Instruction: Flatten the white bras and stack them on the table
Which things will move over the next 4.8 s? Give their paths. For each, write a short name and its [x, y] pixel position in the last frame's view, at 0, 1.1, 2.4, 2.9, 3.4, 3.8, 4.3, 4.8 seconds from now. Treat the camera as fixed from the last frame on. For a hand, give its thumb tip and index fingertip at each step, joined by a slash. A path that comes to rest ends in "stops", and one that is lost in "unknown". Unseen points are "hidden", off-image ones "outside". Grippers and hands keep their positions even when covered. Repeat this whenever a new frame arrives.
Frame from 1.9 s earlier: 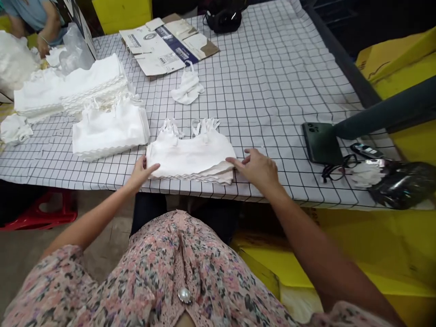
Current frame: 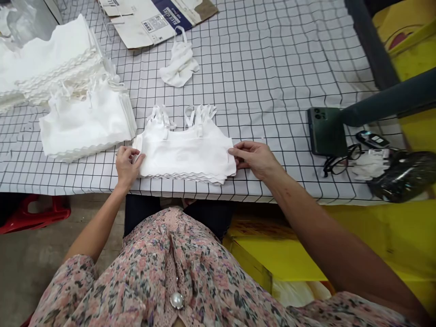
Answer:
stack of white bras: [185, 153] [188, 154] [182, 154] [180, 154] [182, 154] [181, 151] [177, 149] [181, 153]
right hand: [222, 151]/[232, 151] [225, 152]/[239, 156] [212, 157]/[227, 160] [213, 153]/[224, 159] [222, 155]/[229, 157] [170, 163]/[166, 169] [189, 138]/[189, 143] [220, 155]/[229, 161]

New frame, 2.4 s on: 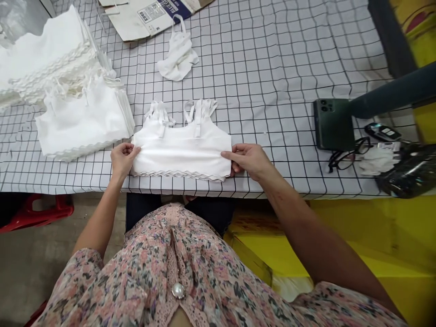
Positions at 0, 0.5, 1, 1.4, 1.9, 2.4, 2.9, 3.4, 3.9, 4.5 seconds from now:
stack of white bras: [181, 151] [179, 151] [181, 151] [180, 148] [176, 146] [181, 150] [186, 153] [181, 153] [182, 155] [193, 156]
crumpled white bra: [178, 58] [178, 58] [178, 58] [178, 58] [178, 58] [178, 58] [178, 58] [178, 58] [180, 34] [157, 159]
left hand: [140, 148]/[134, 149] [141, 146]/[137, 148] [141, 148]/[136, 149] [140, 146]/[135, 148] [140, 146]/[135, 147] [141, 152]/[132, 148] [152, 151]/[146, 152] [152, 154]/[148, 154] [148, 152]/[148, 158] [152, 143]/[150, 149]
right hand: [212, 154]/[228, 156] [213, 149]/[225, 155] [222, 151]/[230, 154] [169, 161]/[165, 166] [188, 134]/[188, 140] [220, 152]/[230, 157] [215, 158]/[226, 146] [170, 96]/[175, 80] [190, 8]/[188, 3] [155, 160]/[151, 151]

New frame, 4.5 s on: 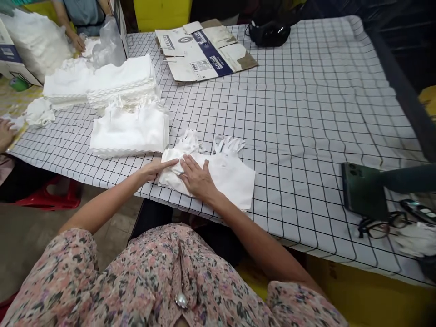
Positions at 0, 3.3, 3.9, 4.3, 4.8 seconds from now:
crumpled white bra: [183, 173] [69, 134] [59, 135] stops
left hand: [182, 158]/[177, 163] [55, 146]/[42, 143] [104, 138]/[101, 139] [100, 141]/[100, 142] [102, 139]/[101, 137]

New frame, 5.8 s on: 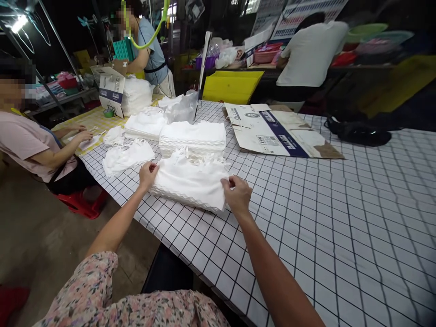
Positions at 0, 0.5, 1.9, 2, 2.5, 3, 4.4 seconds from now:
left hand: [158, 167]/[157, 169] [159, 168]/[158, 168] [160, 165]/[158, 164] [161, 166]/[160, 164] [176, 175]/[169, 161] [161, 172]/[157, 165] [154, 173]/[151, 171]
right hand: [223, 180]/[227, 185] [227, 186]/[225, 189] [230, 178]/[230, 179] [229, 178]/[228, 177] [213, 189]/[222, 175] [217, 191]/[222, 191] [220, 192]/[225, 194]

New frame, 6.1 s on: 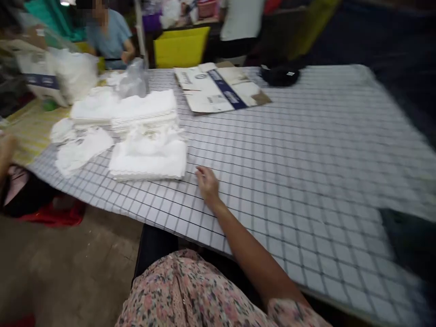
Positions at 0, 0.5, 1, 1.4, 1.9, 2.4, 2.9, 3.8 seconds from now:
white bra: [149, 156] [149, 156] [149, 156] [150, 159] [148, 161] [154, 164] [144, 158] [230, 195]
right hand: [196, 170]/[193, 170] [189, 167]/[187, 167] [191, 168]/[190, 169] [183, 165]/[185, 163] [180, 162]/[182, 161] [183, 163]/[186, 165] [154, 162]/[157, 155] [266, 216]/[262, 218]

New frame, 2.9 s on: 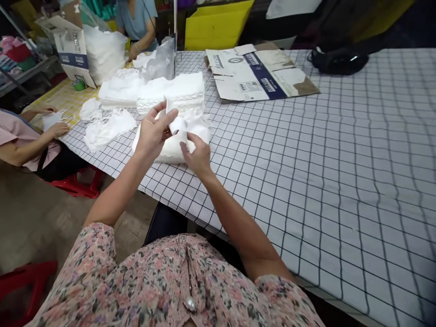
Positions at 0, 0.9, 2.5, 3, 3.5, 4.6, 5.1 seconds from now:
white bra: [170, 134] [253, 184] [250, 199] [258, 196] [249, 196] stops
white bra: hidden [173, 133] [173, 133] [173, 133] [173, 133] [180, 142] [185, 140]
left hand: [175, 106]/[167, 105] [208, 177]/[209, 175] [223, 205]/[236, 188] [248, 222]/[261, 198] [199, 191]/[203, 178] [148, 147]/[143, 146] [155, 136]/[147, 137]
right hand: [178, 141]/[181, 136] [288, 211]/[283, 213] [290, 164]/[297, 169] [288, 178]/[292, 161] [282, 205]/[290, 187] [209, 147]/[217, 150] [221, 139]/[227, 147]

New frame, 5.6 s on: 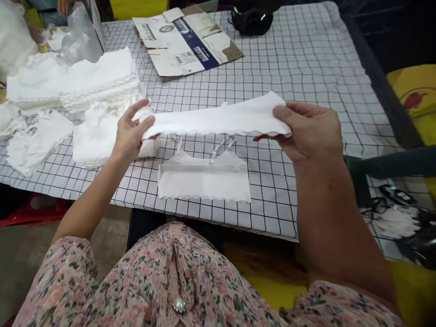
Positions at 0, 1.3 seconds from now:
white bra: [213, 119] [205, 175]
left hand: [154, 119]/[145, 108] [182, 189]/[180, 167]
right hand: [259, 113]/[266, 116] [225, 192]/[230, 175]

